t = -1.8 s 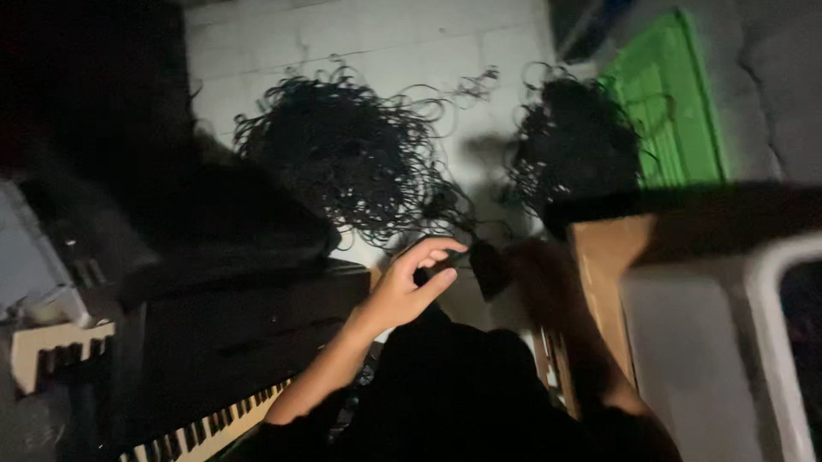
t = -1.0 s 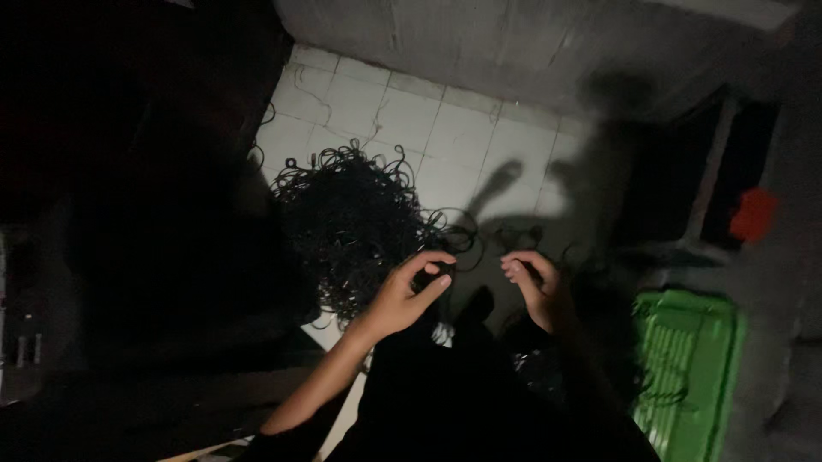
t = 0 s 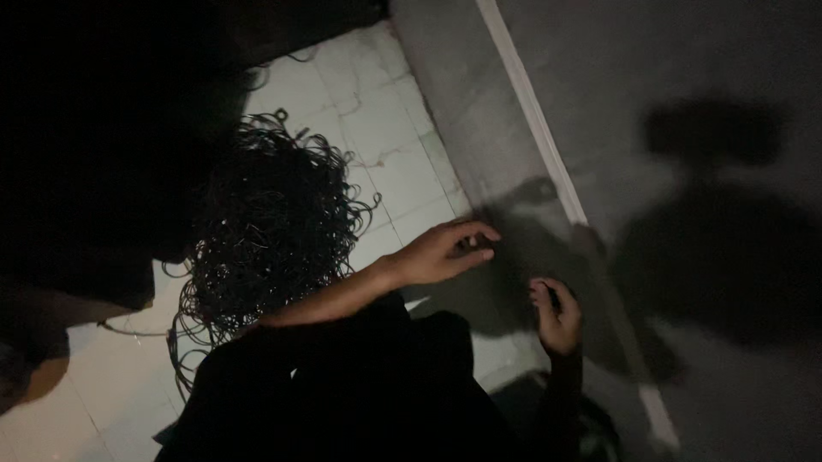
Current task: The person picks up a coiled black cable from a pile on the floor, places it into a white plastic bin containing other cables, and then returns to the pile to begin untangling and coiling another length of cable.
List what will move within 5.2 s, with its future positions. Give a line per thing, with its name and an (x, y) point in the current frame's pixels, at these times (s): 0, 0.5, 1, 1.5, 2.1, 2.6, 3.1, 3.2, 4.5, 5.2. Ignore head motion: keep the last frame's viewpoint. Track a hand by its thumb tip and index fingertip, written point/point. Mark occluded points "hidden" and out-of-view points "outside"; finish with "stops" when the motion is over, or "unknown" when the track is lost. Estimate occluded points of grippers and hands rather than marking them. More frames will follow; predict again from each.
black power cable: (295, 58) (295, 58) (295, 58) (295, 58) (295, 58) (295, 53) (328, 114) (338, 119) (287, 97) (278, 242)
left hand: (482, 257)/(490, 240) (425, 178)/(414, 164) (353, 208)/(338, 199) (257, 104)/(242, 95) (285, 64)/(277, 64) (292, 102)/(289, 105) (332, 113)/(310, 101) (336, 105)/(335, 109) (293, 99)/(300, 108) (307, 238)/(310, 243)
right hand: (542, 288)/(534, 285) (508, 122)/(499, 124) (363, 132)/(358, 137) (285, 37)/(273, 32) (312, 22)/(304, 13) (298, 61)/(291, 47) (343, 118)/(344, 119) (349, 111)/(353, 113) (272, 80)/(274, 72) (232, 251)/(233, 256)

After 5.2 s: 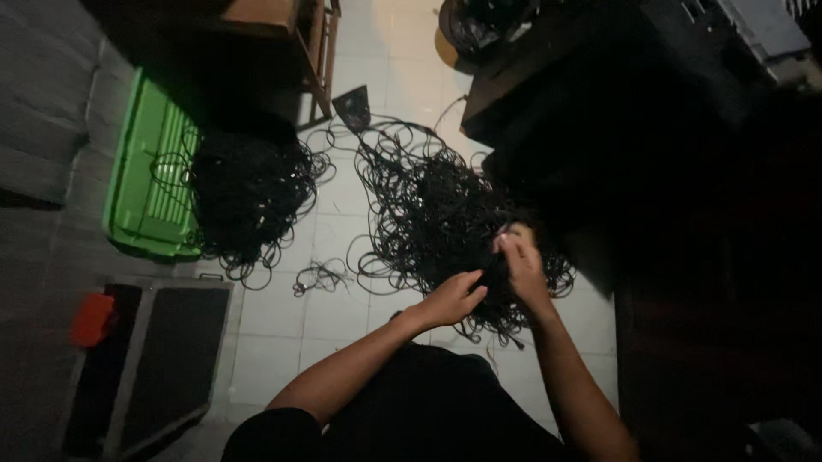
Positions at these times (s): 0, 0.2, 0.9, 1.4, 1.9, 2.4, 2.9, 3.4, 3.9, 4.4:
black power cable: (492, 263) (489, 230) (431, 219) (473, 232) (509, 251) (506, 246) (490, 237) (478, 227) (507, 241) (480, 246)
left hand: (488, 289)/(479, 287) (467, 263)/(466, 263) (408, 181)/(431, 180) (460, 190)/(460, 190) (495, 228)/(522, 233) (501, 229)/(527, 235) (490, 243)/(499, 225) (462, 207)/(468, 196) (497, 233)/(503, 217) (477, 254)/(485, 221)
right hand: (511, 235)/(505, 231) (517, 209)/(515, 214) (477, 237)/(474, 229) (483, 280)/(479, 274) (528, 233)/(523, 227) (523, 220)/(518, 215) (509, 219)/(509, 222) (490, 245)/(485, 256) (535, 262)/(531, 250) (498, 224)/(497, 228)

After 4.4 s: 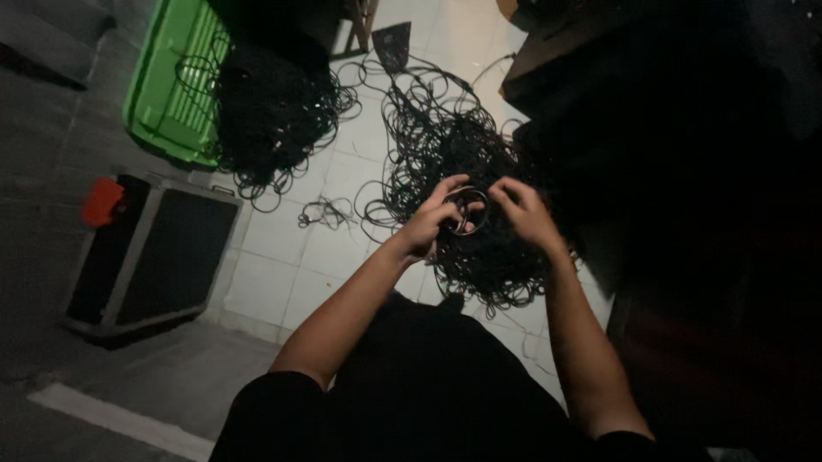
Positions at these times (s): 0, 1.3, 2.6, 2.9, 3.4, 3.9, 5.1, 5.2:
black power cable: (467, 209) (417, 167) (429, 172) (427, 166) (417, 178) (384, 151) (348, 124) (363, 125)
left hand: (459, 215)/(477, 183) (419, 182)/(430, 159) (436, 187)/(439, 153) (424, 192)/(433, 142) (398, 162)/(408, 149) (378, 118)/(387, 124) (345, 108)/(340, 99) (374, 126)/(368, 107)
right hand: (493, 190)/(492, 195) (422, 154)/(429, 138) (445, 157)/(445, 142) (443, 152)/(445, 147) (436, 157)/(442, 167) (417, 204)/(411, 192) (403, 236)/(408, 245) (402, 219)/(404, 212)

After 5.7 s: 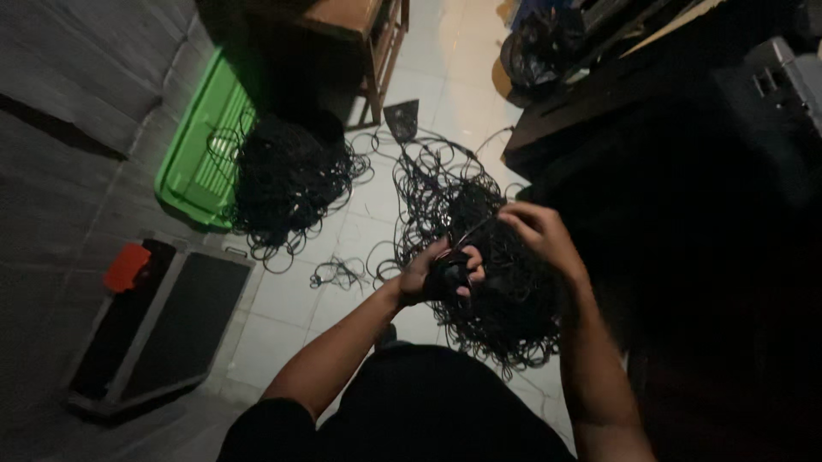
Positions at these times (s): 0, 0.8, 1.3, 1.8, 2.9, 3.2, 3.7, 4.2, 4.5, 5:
black power cable: (451, 271) (426, 225) (527, 310) (394, 250) (418, 221) (432, 205) (440, 161) (429, 44) outside outside
left hand: (444, 234)/(469, 257) (420, 211)/(419, 202) (530, 339)/(529, 319) (385, 229)/(393, 217) (413, 181)/(443, 211) (415, 157)/(457, 189) (422, 117)/(462, 142) (417, 30)/(425, 38) outside outside
right hand: (502, 219)/(499, 213) (488, 330)/(487, 338) (560, 257)/(554, 250) (437, 260)/(437, 250) (419, 177)/(425, 155) (443, 174)/(433, 173) (450, 156)/(447, 146) (442, 42)/(443, 39) outside outside

